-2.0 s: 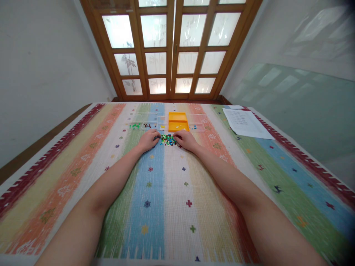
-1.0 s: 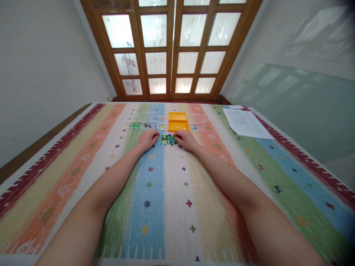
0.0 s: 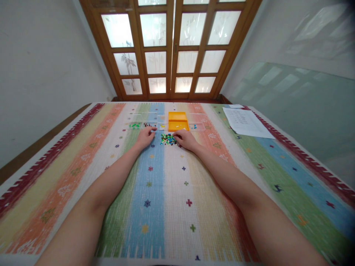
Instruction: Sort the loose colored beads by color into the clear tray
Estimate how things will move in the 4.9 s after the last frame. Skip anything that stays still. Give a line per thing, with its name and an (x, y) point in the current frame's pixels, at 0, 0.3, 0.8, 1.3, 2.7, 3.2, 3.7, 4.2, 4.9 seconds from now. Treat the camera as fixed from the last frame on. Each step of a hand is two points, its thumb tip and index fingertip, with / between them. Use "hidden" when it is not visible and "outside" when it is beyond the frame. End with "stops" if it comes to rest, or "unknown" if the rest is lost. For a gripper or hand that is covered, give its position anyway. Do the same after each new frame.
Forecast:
green bead: hidden hidden (161, 136) (161, 136) (137, 123) hidden hidden hidden hidden
blue bead: hidden hidden hidden hidden (174, 135) (179, 137) (181, 131) (196, 123) hidden
left hand: (154, 133)/(157, 129) (159, 138)/(164, 136) (159, 139)/(164, 137) (159, 139)/(163, 138) (135, 125)/(136, 122) (139, 126)/(141, 123) (152, 133)/(155, 133) (159, 143)/(159, 144) (163, 142)/(164, 143)
right hand: (175, 137)/(173, 139) (175, 137)/(173, 138) (175, 137)/(173, 138) (175, 137)/(172, 138) (175, 137)/(173, 138) (181, 140)/(179, 141) (181, 133)/(181, 135) (197, 122)/(197, 125) (172, 141)/(171, 142)

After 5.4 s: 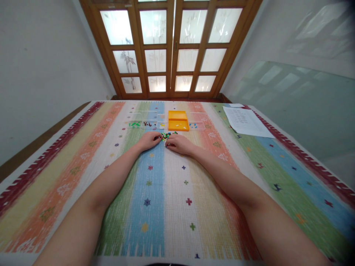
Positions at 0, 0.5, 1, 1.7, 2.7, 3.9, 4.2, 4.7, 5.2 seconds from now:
blue bead: (166, 145) (188, 123) (196, 122) hidden hidden hidden hidden hidden hidden
green bead: hidden hidden (163, 139) (161, 138) (158, 134) (135, 122) hidden hidden hidden
left hand: (161, 139)/(163, 140) (161, 141)/(164, 140) (161, 141)/(163, 141) (159, 141)/(163, 141) (158, 136)/(159, 136) (134, 125)/(135, 122) (145, 127)/(147, 126) (159, 139)/(162, 139) (160, 138)/(162, 139)
right hand: (168, 147)/(166, 148) (190, 124)/(189, 124) (197, 122)/(196, 122) (196, 123)/(193, 123) (191, 126)/(188, 126) (190, 126)/(187, 125) (183, 130)/(179, 130) (179, 134)/(175, 134) (177, 137)/(176, 139)

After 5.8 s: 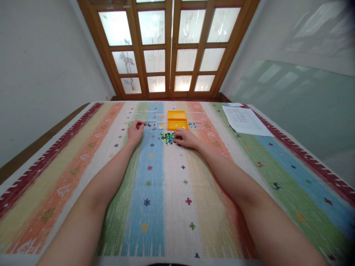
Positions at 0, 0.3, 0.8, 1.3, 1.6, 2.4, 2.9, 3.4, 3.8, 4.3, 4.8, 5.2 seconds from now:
green bead: (143, 123) (133, 122) hidden hidden hidden hidden hidden hidden hidden hidden hidden hidden
dark bead: hidden hidden hidden hidden (159, 136) (152, 129) (145, 124) hidden hidden hidden hidden hidden
blue bead: hidden hidden hidden hidden hidden hidden hidden hidden hidden (170, 132) (185, 123) (194, 122)
left hand: (143, 126)/(143, 125) (132, 124)/(131, 122) (136, 125)/(138, 123) (158, 139)/(160, 139) (158, 139)/(159, 140) (152, 132)/(152, 131) (144, 128)/(145, 123) (150, 131)/(153, 127) (158, 136)/(162, 134) stops
right hand: (174, 140)/(176, 141) (174, 140)/(176, 141) (175, 142)/(176, 141) (175, 141)/(176, 140) (176, 140)/(176, 140) (176, 139)/(175, 141) (176, 139)/(175, 141) (175, 137)/(175, 139) (172, 136)/(166, 134) (173, 135)/(167, 134) (189, 123)/(184, 122) (197, 122)/(194, 121)

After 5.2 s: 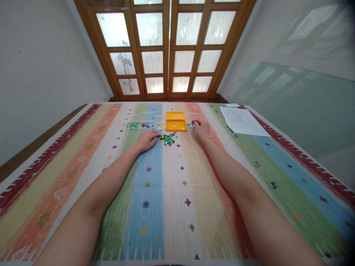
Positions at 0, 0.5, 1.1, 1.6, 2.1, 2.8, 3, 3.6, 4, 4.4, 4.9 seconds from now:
green bead: (160, 135) (157, 135) (156, 135) (155, 134) (152, 131) (134, 125) hidden hidden hidden hidden hidden
left hand: (158, 138)/(162, 137) (156, 137)/(160, 135) (156, 139)/(158, 138) (155, 137)/(156, 138) (152, 133)/(153, 132) (131, 127)/(132, 122) (131, 127)/(132, 122) (157, 140)/(159, 140) (162, 143)/(162, 143) (162, 143)/(163, 144) (160, 139)/(161, 141)
right hand: (196, 122)/(192, 122) (193, 123)/(190, 123) (189, 125)/(185, 125) (186, 126)/(182, 126) (185, 128)/(181, 127) (184, 129)/(180, 128) (184, 128)/(180, 128) (183, 129)/(179, 129) (182, 130)/(178, 129) (178, 137)/(176, 138) (175, 141)/(175, 142)

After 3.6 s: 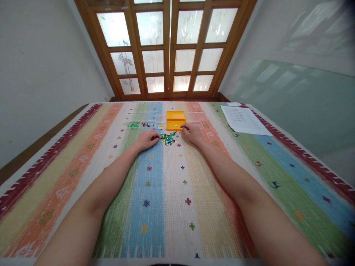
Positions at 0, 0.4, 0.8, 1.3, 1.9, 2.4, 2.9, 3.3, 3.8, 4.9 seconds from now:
white bead: hidden hidden hidden (175, 135) (181, 126) (180, 125) hidden hidden hidden hidden
dark bead: hidden hidden hidden hidden hidden hidden (161, 137) (160, 136) (154, 130) (145, 125)
left hand: (158, 139)/(160, 139) (162, 142)/(162, 142) (162, 142)/(164, 143) (160, 139)/(161, 140) (158, 137)/(160, 139) (158, 137)/(159, 139) (160, 140)/(162, 140) (160, 140)/(161, 140) (154, 133)/(155, 132) (145, 128)/(144, 121)
right hand: (184, 128)/(180, 128) (183, 129)/(179, 129) (179, 136)/(176, 137) (175, 140)/(176, 141) (182, 127)/(180, 127) (182, 126)/(179, 124) (177, 133)/(174, 134) (176, 134)/(174, 135) (176, 134)/(174, 135) (171, 138)/(169, 138)

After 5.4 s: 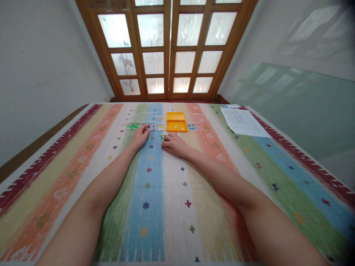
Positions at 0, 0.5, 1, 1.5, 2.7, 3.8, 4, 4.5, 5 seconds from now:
white bead: (163, 146) (180, 129) (183, 126) hidden hidden hidden hidden hidden hidden
left hand: (149, 131)/(151, 127) (154, 135)/(156, 130) (155, 136)/(157, 130) (154, 136)/(157, 130) (155, 136)/(157, 130) (161, 141)/(166, 139) (159, 139)/(163, 139) (158, 140)/(160, 140) (159, 140)/(160, 140)
right hand: (164, 148)/(163, 149) (180, 129)/(179, 130) (184, 126)/(182, 127) (164, 145)/(161, 144) (164, 148)/(160, 149) (180, 130)/(176, 128) (179, 131)/(175, 130) (177, 132)/(174, 132) (177, 133)/(174, 133)

